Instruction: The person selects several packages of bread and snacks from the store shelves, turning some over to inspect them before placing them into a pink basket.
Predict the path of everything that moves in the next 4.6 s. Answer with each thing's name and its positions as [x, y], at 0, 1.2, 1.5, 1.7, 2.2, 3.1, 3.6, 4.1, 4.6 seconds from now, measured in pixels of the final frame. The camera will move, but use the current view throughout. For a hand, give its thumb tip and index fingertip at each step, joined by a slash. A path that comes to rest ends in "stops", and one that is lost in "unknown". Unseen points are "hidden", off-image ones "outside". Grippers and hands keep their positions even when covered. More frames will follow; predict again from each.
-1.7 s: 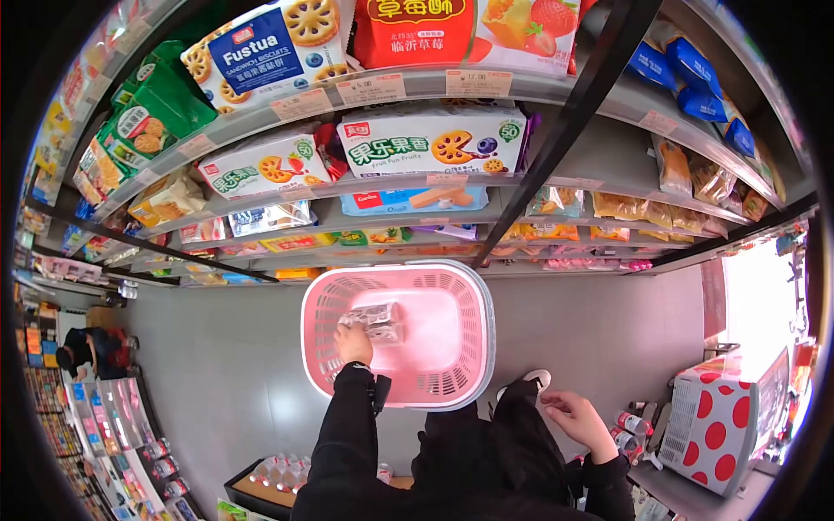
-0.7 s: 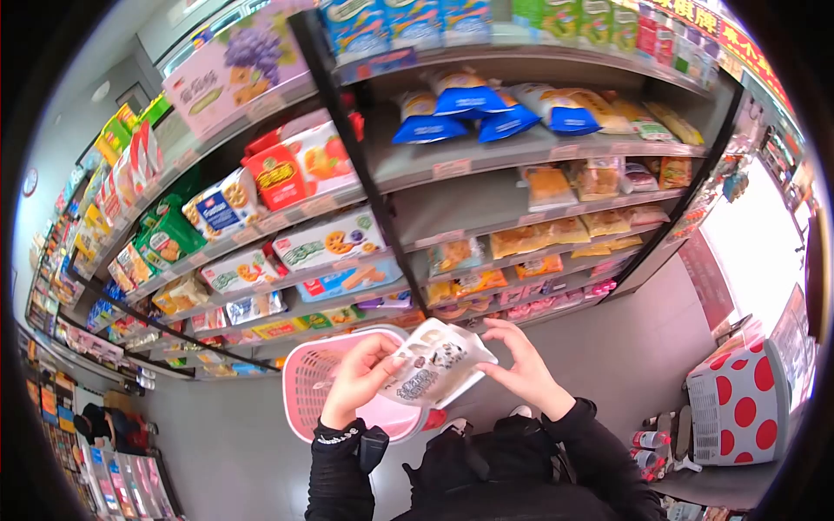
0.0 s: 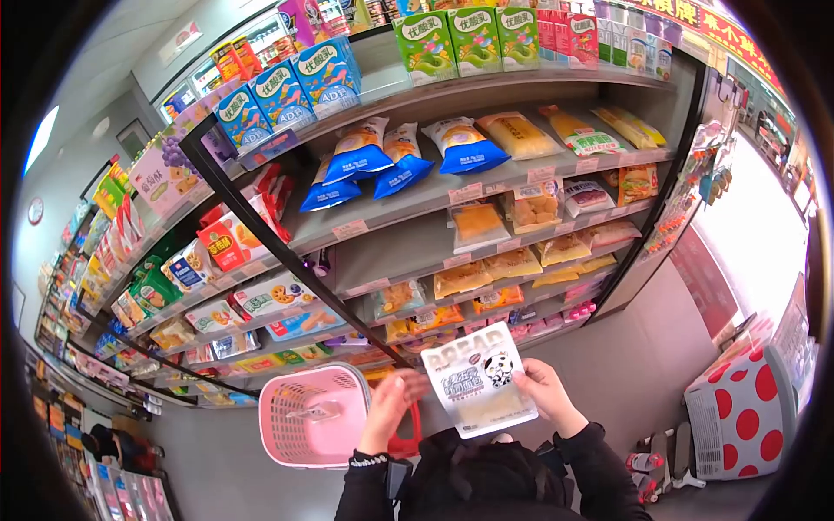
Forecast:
white panda bread pack: [478, 379] hidden hidden hidden [360, 251] stops
white panda bread pack: [317, 412] [317, 412] [317, 412] [317, 412] [317, 412] [317, 412] [311, 411] [319, 412] [321, 374]
left hand: [400, 381]/[416, 374] [359, 259]/[354, 250] [366, 274]/[360, 262] [361, 273]/[354, 256] [392, 317]/[394, 304] [321, 419]/[327, 416] [302, 406]/[313, 415] [312, 410]/[314, 412] [309, 378]/[313, 371]
right hand: [512, 379]/[507, 380] [410, 225]/[409, 224] [394, 233]/[397, 229] [395, 242]/[398, 235] [433, 286]/[429, 274] [442, 392]/[438, 386] [413, 386]/[414, 383] [397, 381]/[396, 379] [347, 379]/[340, 348]

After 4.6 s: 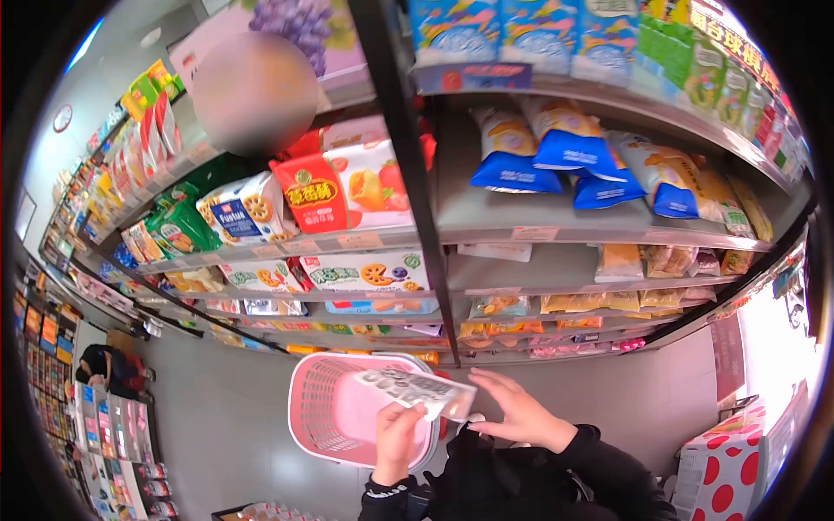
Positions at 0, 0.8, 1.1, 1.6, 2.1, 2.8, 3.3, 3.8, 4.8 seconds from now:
white panda bread pack: [417, 391] [577, 345] [554, 301] [513, 273] [497, 266] [504, 259] stops
left hand: [418, 408]/[424, 400] [598, 340]/[607, 340] [516, 347]/[523, 350] [505, 319]/[499, 299] [496, 308]/[485, 284] [509, 342]/[503, 313] [510, 429]/[515, 420] [539, 454]/[543, 446] [491, 312]/[481, 299]
right hand: [478, 422]/[475, 382] [610, 347]/[606, 331] [595, 284]/[582, 283] [550, 232]/[542, 223] [537, 251]/[540, 231] [553, 304]/[555, 277] [589, 433]/[583, 423] [605, 439]/[601, 430] [515, 312]/[520, 298]

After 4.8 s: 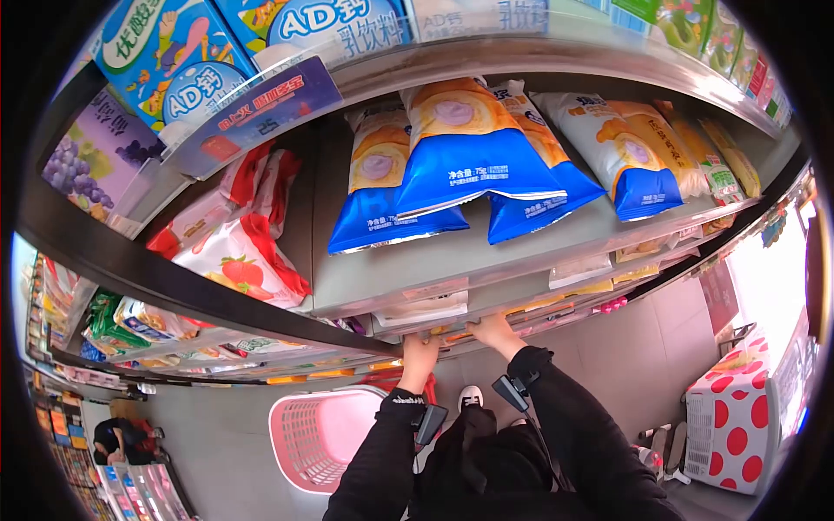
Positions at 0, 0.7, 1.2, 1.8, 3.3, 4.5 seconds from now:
teal round pastry packet: [452, 337] [479, 389] [523, 461] [504, 468] [385, 438] [378, 445]
left hand: [436, 335]/[424, 321] [451, 410]/[454, 402] [502, 473]/[508, 465] [479, 474]/[485, 468] [381, 445]/[373, 440] [348, 446]/[348, 437]
right hand: [465, 326]/[469, 308] [505, 388]/[507, 376] [550, 465]/[549, 450] [531, 477]/[533, 460] [414, 417]/[414, 403] [463, 313]/[466, 310]

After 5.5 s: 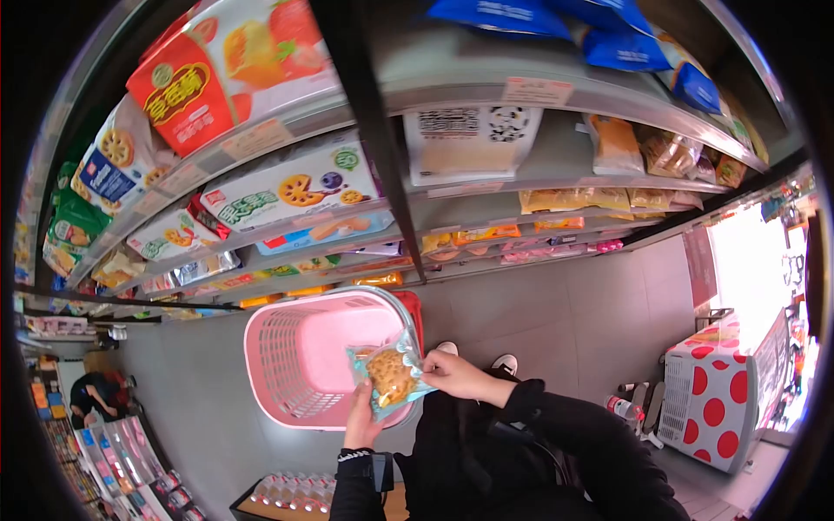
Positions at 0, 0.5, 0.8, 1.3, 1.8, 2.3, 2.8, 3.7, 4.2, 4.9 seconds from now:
teal round pastry packet: [388, 374] [344, 352] [363, 339] [373, 334] stops
yellow Showhos bread pack: [554, 201] [554, 201] [554, 201] [554, 201] [554, 201] [558, 209] [563, 222] [367, 382] [352, 345] [347, 343]
left hand: [368, 379]/[380, 371] [338, 356]/[344, 353] [359, 343]/[360, 342] [358, 361]/[346, 352] [474, 272]/[472, 262] [526, 209]/[519, 206] [535, 217]/[537, 216] [346, 418]/[349, 410] [326, 364]/[330, 361] [361, 374]/[356, 367]
right hand: [423, 379]/[428, 373] [380, 379]/[374, 359] [410, 370]/[406, 364] [480, 334]/[473, 329] [596, 231]/[599, 216] [588, 211]/[587, 202] [597, 218]/[593, 221] [400, 368]/[402, 365] [370, 351]/[368, 344] [474, 320]/[465, 316]

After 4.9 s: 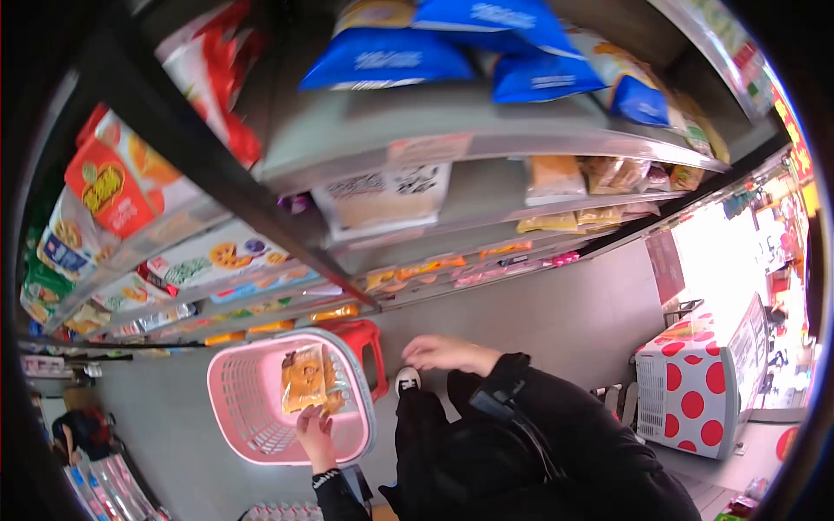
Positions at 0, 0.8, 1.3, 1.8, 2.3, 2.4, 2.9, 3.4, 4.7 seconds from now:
yellow Showhos bread pack: [547, 224] [547, 224] [548, 227] [548, 285] [375, 404] [339, 414] [300, 388] [278, 390] [279, 386]
left hand: [315, 413]/[311, 406] [491, 340]/[493, 332] [513, 292]/[516, 289] [522, 290]/[530, 289] [349, 437]/[359, 422] [315, 447]/[327, 432] [285, 428]/[288, 423] [275, 423]/[272, 418] [532, 306]/[532, 299]
right hand: [412, 360]/[405, 356] [574, 225]/[566, 230] [586, 239]/[578, 231] [609, 308]/[593, 301] [427, 417]/[412, 416] [373, 422]/[362, 420] [315, 409]/[314, 408] [327, 414]/[322, 411] [619, 221]/[616, 220]

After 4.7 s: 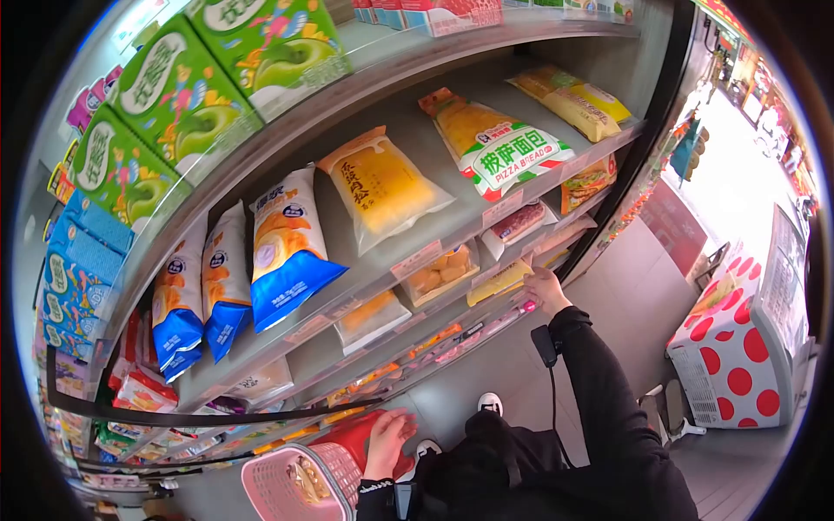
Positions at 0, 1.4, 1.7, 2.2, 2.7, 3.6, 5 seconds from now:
yellow Showhos bread pack: [499, 283] [443, 395] [348, 470] [290, 502] [304, 480] [313, 482] [313, 482]
pink bread pack: [560, 238] [560, 238] [560, 238] [560, 238] [560, 238] [560, 238] [522, 277]
left hand: [400, 420]/[405, 412] [423, 432]/[436, 425] [339, 497]/[350, 490] [281, 515]/[287, 512] [299, 487]/[303, 486] [308, 489]/[309, 482] [462, 371]/[471, 368]
right hand: [525, 275]/[530, 269] [491, 388]/[496, 387] [369, 463]/[378, 462] [299, 498]/[302, 494] [315, 489]/[318, 489] [390, 438]/[392, 435] [548, 291]/[542, 300]

